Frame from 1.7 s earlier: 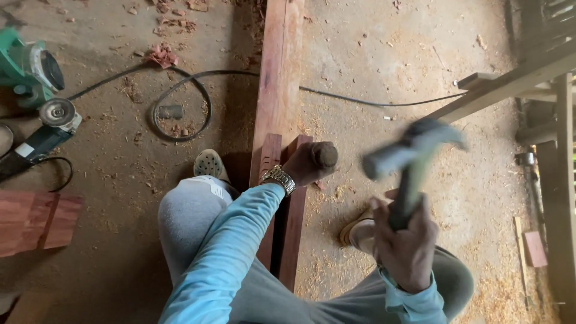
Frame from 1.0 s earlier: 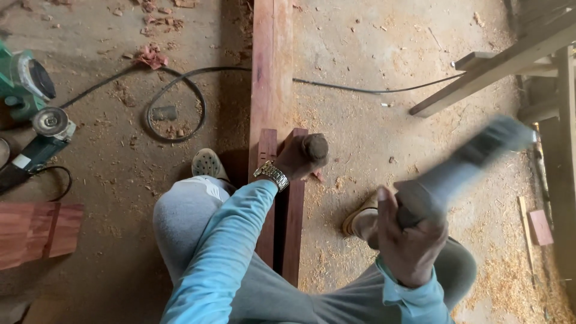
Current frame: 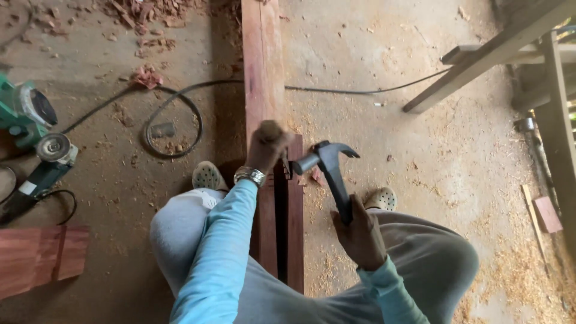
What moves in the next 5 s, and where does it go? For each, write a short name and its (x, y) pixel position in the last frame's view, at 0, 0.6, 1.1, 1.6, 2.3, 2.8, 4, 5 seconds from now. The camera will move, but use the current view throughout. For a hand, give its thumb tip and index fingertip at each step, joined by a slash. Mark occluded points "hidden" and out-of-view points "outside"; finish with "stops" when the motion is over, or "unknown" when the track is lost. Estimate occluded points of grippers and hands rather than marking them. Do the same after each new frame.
claw hammer: (333, 178) (354, 179) (355, 181) (353, 182) (352, 179) (382, 170) (339, 167) (339, 179)
wooden-handled chisel: (274, 141) (291, 144) (307, 156) (308, 157) (305, 155) (305, 154) (294, 154) (264, 140)
left hand: (295, 139)/(291, 140) (316, 148)/(307, 146) (319, 169)/(321, 151) (319, 169)/(320, 153) (319, 164)/(316, 156) (321, 165)/(317, 149) (311, 169)/(310, 156) (276, 127)/(272, 127)
right hand: (335, 209)/(345, 203) (344, 215)/(355, 207) (340, 217)/(352, 206) (339, 217)/(347, 208) (338, 218)/(350, 207) (356, 195)/(363, 190) (341, 198)/(354, 192) (334, 217)/(346, 206)

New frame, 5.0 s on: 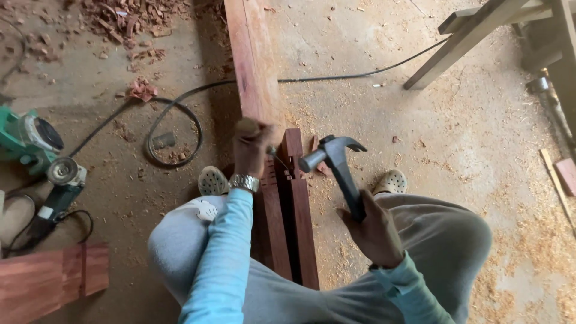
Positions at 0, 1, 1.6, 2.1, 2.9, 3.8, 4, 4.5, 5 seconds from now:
claw hammer: (341, 173) (354, 178) (345, 173) (345, 152) (333, 162) (484, 189) (335, 171) (367, 166) (348, 188)
wooden-handled chisel: (261, 141) (294, 148) (295, 147) (298, 149) (304, 153) (311, 154) (307, 158) (309, 153) (293, 152)
left hand: (272, 127)/(268, 127) (320, 150)/(310, 147) (309, 152)/(308, 141) (319, 157)/(310, 137) (323, 160)/(322, 145) (328, 162)/(321, 149) (324, 164)/(322, 145) (322, 164)/(318, 151) (314, 161)/(305, 148)
right hand: (341, 211)/(352, 200) (350, 216)/(366, 203) (345, 214)/(363, 197) (349, 192)/(363, 180) (349, 201)/(356, 189) (403, 185)/(413, 175) (349, 206)/(356, 195) (354, 198)/(360, 184) (344, 225)/(355, 217)

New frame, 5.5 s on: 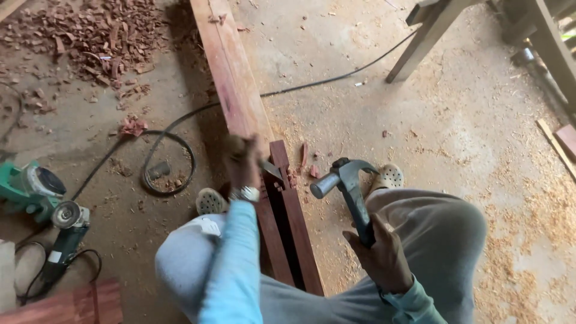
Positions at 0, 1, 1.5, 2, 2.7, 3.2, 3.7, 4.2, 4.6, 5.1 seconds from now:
claw hammer: (353, 196) (344, 190) (337, 188) (363, 171) (435, 156) (351, 150) (318, 169) (316, 180) (364, 173) (438, 172)
wooden-handled chisel: (252, 157) (282, 159) (281, 160) (291, 161) (301, 161) (293, 162) (291, 168) (289, 177) (295, 158) (295, 162)
left hand: (264, 141)/(264, 148) (306, 159)/(294, 160) (304, 159)/(293, 158) (309, 162)/(302, 152) (316, 169)/(313, 156) (300, 164)/(301, 149) (307, 174)/(303, 155) (303, 174)/(301, 158) (294, 155)/(297, 142) (290, 150)/(301, 146)
right hand: (345, 231)/(357, 221) (340, 228)/(354, 218) (335, 226)/(348, 213) (339, 205)/(358, 186) (362, 194)/(372, 176) (345, 191)/(355, 179) (341, 208)/(344, 197) (340, 211)/(341, 197) (342, 197)/(344, 190) (346, 209)/(350, 183)

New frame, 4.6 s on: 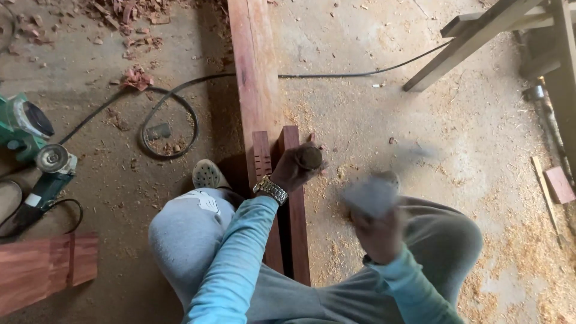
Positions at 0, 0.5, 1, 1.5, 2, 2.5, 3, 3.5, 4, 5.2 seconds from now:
claw hammer: (380, 189) (466, 204) (396, 178) (336, 182) (355, 191) (356, 194) (441, 148) (353, 163) (323, 177) (321, 177)
wooden-handled chisel: (308, 159) (305, 162) (301, 165) (265, 150) (293, 154) (305, 154) (312, 143) (303, 151) (288, 166) (288, 165)
left hand: (308, 156)/(313, 143) (303, 150)/(314, 147) (300, 160)/(306, 161) (264, 137)/(273, 140) (319, 161)/(309, 158) (326, 163)/(317, 152) (311, 137)/(321, 132) (312, 151)/(316, 141) (297, 155)/(300, 152) (298, 154)/(302, 150)
right hand: (353, 208)/(356, 202) (361, 223)/(370, 198) (342, 216)/(348, 208) (341, 216)/(352, 212) (348, 226)/(361, 218) (349, 228)/(363, 221) (384, 185)/(398, 177) (355, 205)/(369, 197) (338, 204)/(346, 196) (329, 206)/(338, 197)

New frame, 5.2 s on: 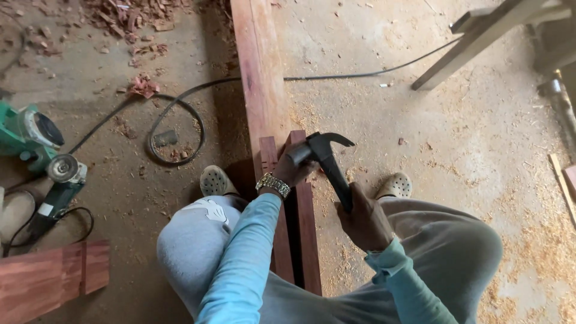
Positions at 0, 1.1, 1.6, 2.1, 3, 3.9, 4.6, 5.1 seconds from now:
claw hammer: (331, 168) (385, 192) (379, 194) (372, 193) (367, 193) (384, 156) (349, 152) (342, 156)
wooden-handled chisel: (298, 156) (298, 142) (298, 142) (298, 142) (301, 132) (305, 132) (300, 147) (299, 150)
left hand: (308, 145)/(312, 140) (325, 144)/(315, 142) (323, 146)/(315, 143) (323, 146)/(315, 144) (320, 138)/(317, 132) (321, 152)/(316, 128) (324, 151)/(318, 136) (322, 149)/(317, 134)
right hand: (340, 199)/(349, 189) (364, 223)/(373, 215) (359, 229)/(371, 218) (355, 229)/(367, 214) (353, 227)/(367, 217) (369, 200)/(390, 184) (358, 193)/(372, 183) (359, 193)/(369, 181)

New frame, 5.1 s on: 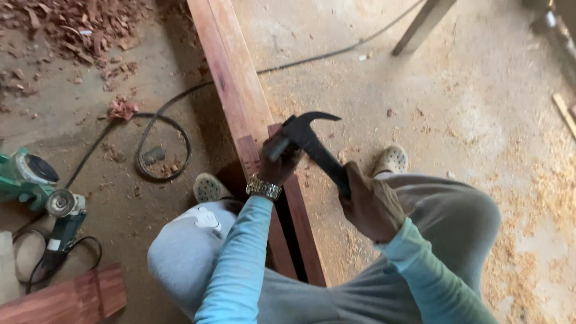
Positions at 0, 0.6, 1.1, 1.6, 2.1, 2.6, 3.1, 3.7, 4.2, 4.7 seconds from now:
claw hammer: (318, 153) (313, 162) (312, 160) (309, 156) (306, 160) (336, 181) (345, 187) (340, 187) (337, 186) (335, 187)
wooden-handled chisel: (280, 151) (276, 158) (274, 156) (272, 153) (269, 158) (285, 172) (270, 162) (274, 159) (274, 156) (267, 151)
left hand: (303, 146)/(295, 131) (297, 153)/(290, 140) (295, 154)/(286, 134) (294, 151)/(292, 135) (292, 152)/(289, 138) (297, 172)/(287, 154) (300, 151)/(289, 154) (301, 152)/(293, 155) (300, 149)/(293, 154) (292, 144)/(286, 149)
right hand: (341, 187)/(349, 173) (337, 192)/(344, 181) (336, 194)/(342, 178) (333, 190)/(338, 179) (332, 191)/(338, 179) (339, 217)/(354, 211) (346, 221)/(360, 206) (343, 223)/(355, 213) stops

